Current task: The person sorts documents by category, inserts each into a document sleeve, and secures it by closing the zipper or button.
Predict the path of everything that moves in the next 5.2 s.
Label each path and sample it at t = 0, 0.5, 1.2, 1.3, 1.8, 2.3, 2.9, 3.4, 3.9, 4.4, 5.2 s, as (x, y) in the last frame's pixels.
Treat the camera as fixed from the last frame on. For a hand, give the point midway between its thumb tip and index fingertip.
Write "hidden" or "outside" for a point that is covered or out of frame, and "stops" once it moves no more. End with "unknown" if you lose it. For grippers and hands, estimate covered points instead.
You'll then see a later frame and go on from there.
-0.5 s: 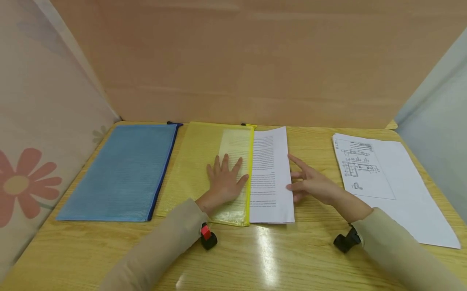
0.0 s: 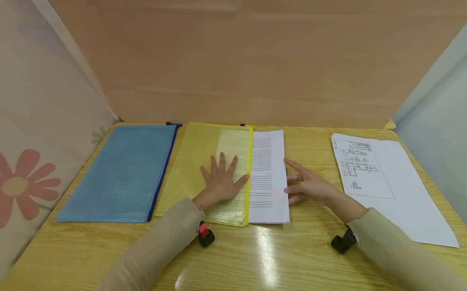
stack of printed text pages: (247, 173) (236, 172) (228, 171) (227, 171) (226, 171) (226, 171) (225, 170) (216, 170) (210, 170) stops
right hand: (290, 175) (277, 175) (268, 174) (266, 174) (266, 171) (266, 172) (267, 172) (258, 170) (252, 172) stops

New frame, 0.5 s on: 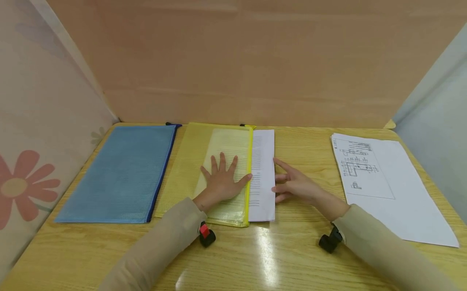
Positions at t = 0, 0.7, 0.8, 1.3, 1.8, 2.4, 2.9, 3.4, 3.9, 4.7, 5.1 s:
stack of printed text pages: (236, 172) (228, 171) (227, 171) (226, 171) (225, 171) (225, 170) (216, 170) (210, 170) stops
right hand: (278, 175) (268, 174) (266, 174) (266, 172) (266, 172) (267, 172) (258, 170) (252, 172) stops

